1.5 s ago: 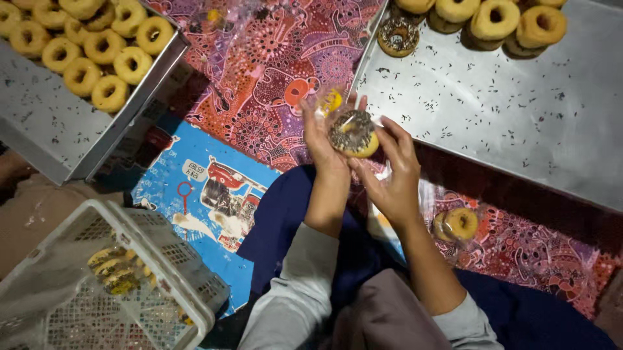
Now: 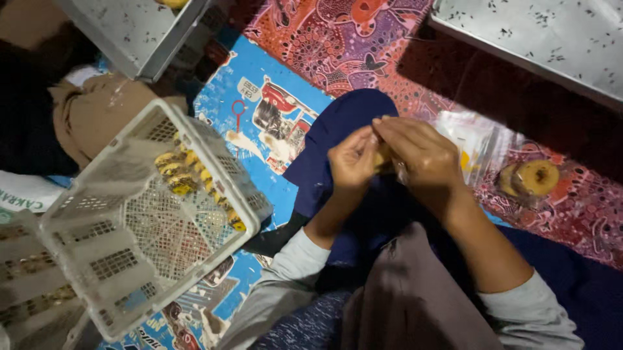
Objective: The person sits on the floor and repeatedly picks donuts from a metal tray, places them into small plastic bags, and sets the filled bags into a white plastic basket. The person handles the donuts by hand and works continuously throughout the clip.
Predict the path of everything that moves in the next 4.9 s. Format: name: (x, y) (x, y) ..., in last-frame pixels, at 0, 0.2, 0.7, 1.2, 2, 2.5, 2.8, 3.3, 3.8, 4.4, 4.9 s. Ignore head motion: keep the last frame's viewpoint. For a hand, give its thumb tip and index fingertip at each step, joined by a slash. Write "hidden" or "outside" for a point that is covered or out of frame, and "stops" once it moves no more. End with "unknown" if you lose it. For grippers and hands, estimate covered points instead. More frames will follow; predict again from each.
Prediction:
chocolate sprinkle donut: (384, 156) (391, 155) (379, 168) (398, 152) (525, 179) outside hidden hidden hidden hidden hidden
small clear plastic bag: (386, 157) (395, 153) (374, 160) (381, 152) (507, 177) outside hidden hidden hidden hidden hidden
stacked pair of bagged donuts: (531, 179) (531, 179) (531, 179) (531, 179) (498, 186) outside hidden hidden hidden hidden hidden
chocolate sprinkle donut: outside outside outside outside outside outside outside outside outside outside (470, 34)
small clear plastic bag: hidden hidden hidden hidden hidden hidden (450, 138) (491, 142) (456, 72) (375, 16) (464, 42)
left hand: (376, 135)/(381, 125) (384, 143)/(387, 135) (341, 128)/(365, 131) (357, 152)/(358, 158) (488, 167)/(485, 163) (462, 147)/(464, 135) (440, 135)/(443, 135) (498, 148)/(513, 110) (448, 77)/(441, 37) (344, 2)/outside (453, 78)/(427, 30)
right hand: (390, 149)/(382, 131) (412, 123)/(409, 98) (392, 151)/(377, 144) (403, 159)/(403, 161) (519, 180)/(524, 167) outside outside (520, 154)/(523, 140) (460, 104)/(465, 76) (477, 3)/outside (452, 67)/(496, 10)

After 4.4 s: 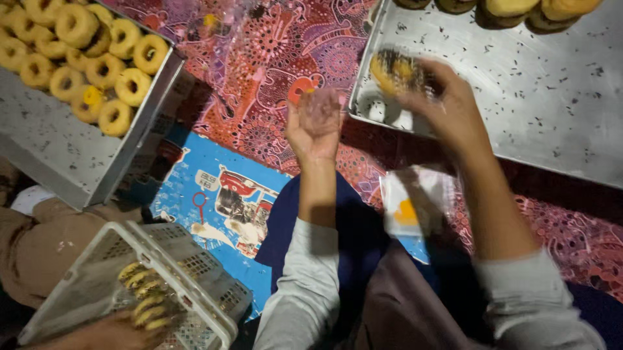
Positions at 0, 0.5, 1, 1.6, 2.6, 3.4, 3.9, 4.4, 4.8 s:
chocolate sprinkle donut: (397, 73) (399, 147) (334, 255) (357, 239) (446, 214) hidden hidden (471, 233) (471, 233)
small clear plastic bag: (317, 109) (404, 152) (336, 240) (357, 235) (446, 214) hidden hidden (471, 233) (471, 233)
chocolate sprinkle donut: hidden hidden hidden hidden hidden hidden hidden (558, 16) (439, 145)
small clear plastic bag: hidden hidden hidden hidden (426, 199) (432, 201) (452, 167) (392, 109) (430, 140)
left hand: (288, 103)/(305, 91) (395, 180)/(362, 140) (321, 219)/(331, 213) (345, 235)/(345, 222) (419, 201)/(414, 190) (420, 179)/(420, 171) (443, 159)/(429, 133) (352, 88)/(378, 85) (363, 106)/(401, 81)
right hand: (398, 103)/(414, 67) (392, 167)/(414, 121) (340, 245)/(346, 238) (366, 235)/(365, 203) (455, 201)/(450, 195) (463, 195)/(454, 184) (459, 194)/(461, 164) (566, 11)/outside (430, 173)/(460, 133)

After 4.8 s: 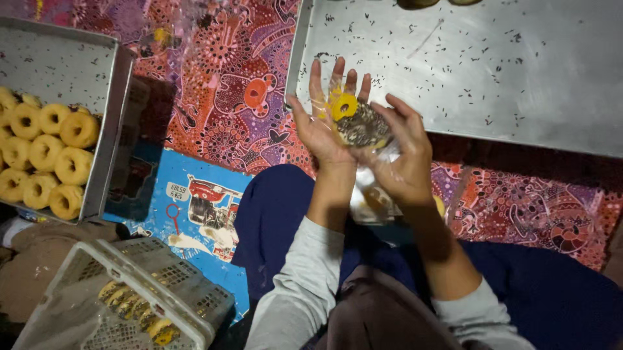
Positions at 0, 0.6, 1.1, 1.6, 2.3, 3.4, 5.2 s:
chocolate sprinkle donut: (362, 125) (316, 222) (294, 240) (285, 234) (309, 216) (429, 210) (429, 210)
small clear plastic bag: (356, 122) (319, 216) (298, 235) (286, 222) (310, 215) (429, 210) (429, 210)
small clear plastic bag: hidden hidden hidden hidden hidden (390, 167) (369, 144)
left hand: (294, 97)/(325, 68) (304, 216)/(308, 208) (300, 214)/(305, 206) (263, 216)/(267, 198) (294, 221)/(294, 226) (377, 156)/(376, 144) (369, 129)/(353, 112)
right hand: (363, 153)/(383, 111) (320, 218)/(319, 198) (303, 220)/(293, 203) (318, 223)/(310, 211) (336, 212)/(339, 213) (409, 181)/(405, 172) (388, 183)/(383, 161)

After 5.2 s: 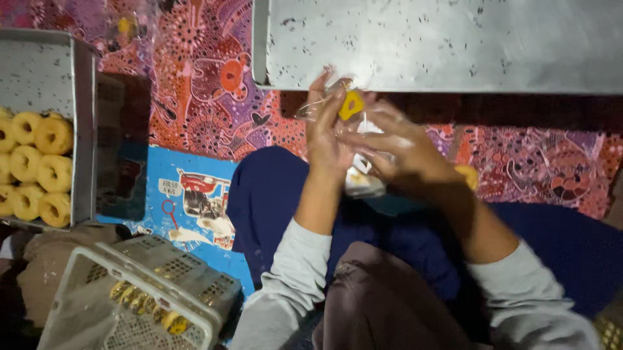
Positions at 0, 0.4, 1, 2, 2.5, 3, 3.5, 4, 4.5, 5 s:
chocolate sprinkle donut: (466, 178) (466, 178) (466, 178) (466, 178) (466, 178) (466, 178) (466, 178) (459, 181) (441, 181) hidden
small clear plastic bag: (466, 178) (466, 178) (466, 178) (466, 178) (466, 178) (466, 178) (466, 178) (459, 181) (441, 181) hidden
chocolate sprinkle donut: (421, 174) (421, 174) (421, 174) (421, 174) (421, 174) (421, 174) (418, 175) (415, 175) (432, 182) hidden
small clear plastic bag: (422, 175) (422, 175) (422, 175) (422, 175) (422, 175) (422, 175) (418, 175) (414, 175) (432, 182) hidden
chocolate sprinkle donut: hidden outside (354, 83) (297, 220) (303, 216) (302, 204) (414, 173) (458, 176) (441, 179) hidden
small clear plastic bag: (346, 112) (312, 64) (345, 77) (296, 217) (300, 207) (302, 204) (414, 173) (458, 176) (441, 179) hidden
left hand: (343, 96)/(325, 80) (272, 41)/(294, 42) (314, 72)/(346, 43) (287, 199)/(294, 189) (264, 198)/(275, 189) (287, 213)/(289, 221) (414, 166)/(411, 172) (422, 174)/(394, 164) (402, 167)/(407, 156) (343, 118)/(345, 115)
right hand: (371, 151)/(362, 128) outside (356, 110)/(367, 62) (291, 199)/(274, 182) (311, 192)/(299, 192) (323, 197)/(331, 201) (419, 169)/(435, 160) (455, 170)/(467, 168) (453, 184)/(441, 170) outside

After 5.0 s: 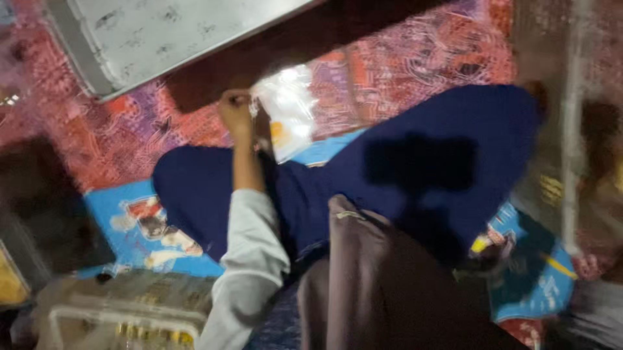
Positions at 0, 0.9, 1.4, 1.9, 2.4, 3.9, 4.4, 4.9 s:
chocolate sprinkle donut: hidden hidden hidden hidden outside (121, 145) (172, 229) (163, 214)
small clear plastic bag: hidden (267, 100) (250, 96) (185, 102) (72, 67) (74, 170) (150, 227) (151, 213)
left hand: (245, 87)/(245, 84) (275, 88)/(275, 87) (267, 85)/(262, 78) (226, 78)/(219, 73) (119, 54)/(110, 56) (215, 158)/(172, 136) (180, 192)/(186, 179) (177, 200)/(180, 187)
right hand: (592, 90)/(592, 83) (290, 96)/(285, 65) (279, 79)/(276, 69) (254, 84)/(232, 64) outside (186, 137)/(157, 100) (191, 204)/(187, 199) (197, 151)/(179, 137)

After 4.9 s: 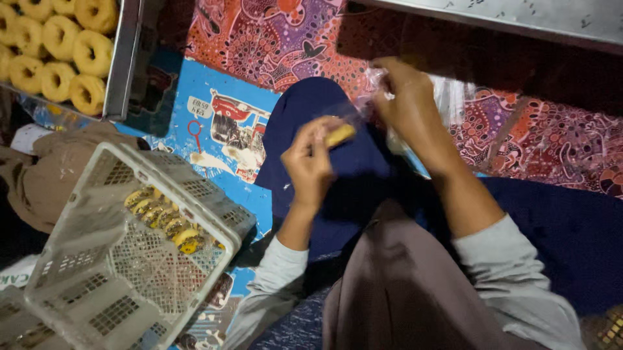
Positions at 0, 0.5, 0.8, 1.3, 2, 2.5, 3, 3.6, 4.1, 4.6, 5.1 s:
chocolate sprinkle donut: (338, 135) (314, 173) (309, 190) (322, 177) (458, 116) (483, 137) stops
small clear plastic bag: (341, 128) (318, 161) (312, 182) (322, 166) (458, 116) (482, 138) stops
chocolate sprinkle donut: hidden hidden hidden hidden hidden hidden hidden hidden outside outside (339, 156)
small clear plastic bag: hidden hidden hidden hidden hidden (392, 76) (421, 68) (392, 33) outside outside (342, 148)
left hand: (317, 127)/(323, 118) (286, 135)/(297, 128) (296, 154)/(302, 155) (296, 151)/(300, 152) (385, 69)/(372, 60) (394, 79)/(390, 60) (403, 72)/(401, 64) (379, 8)/outside outside (380, 31)/outside (337, 144)/(343, 138)
right hand: (370, 97)/(368, 74) (338, 148)/(329, 142) (326, 162)/(330, 158) (332, 149)/(333, 150) (467, 111)/(468, 108) (403, 87)/(402, 83) (447, 73)/(445, 63) (441, 32)/(432, 29) outside (392, 31)/outside (352, 150)/(356, 136)

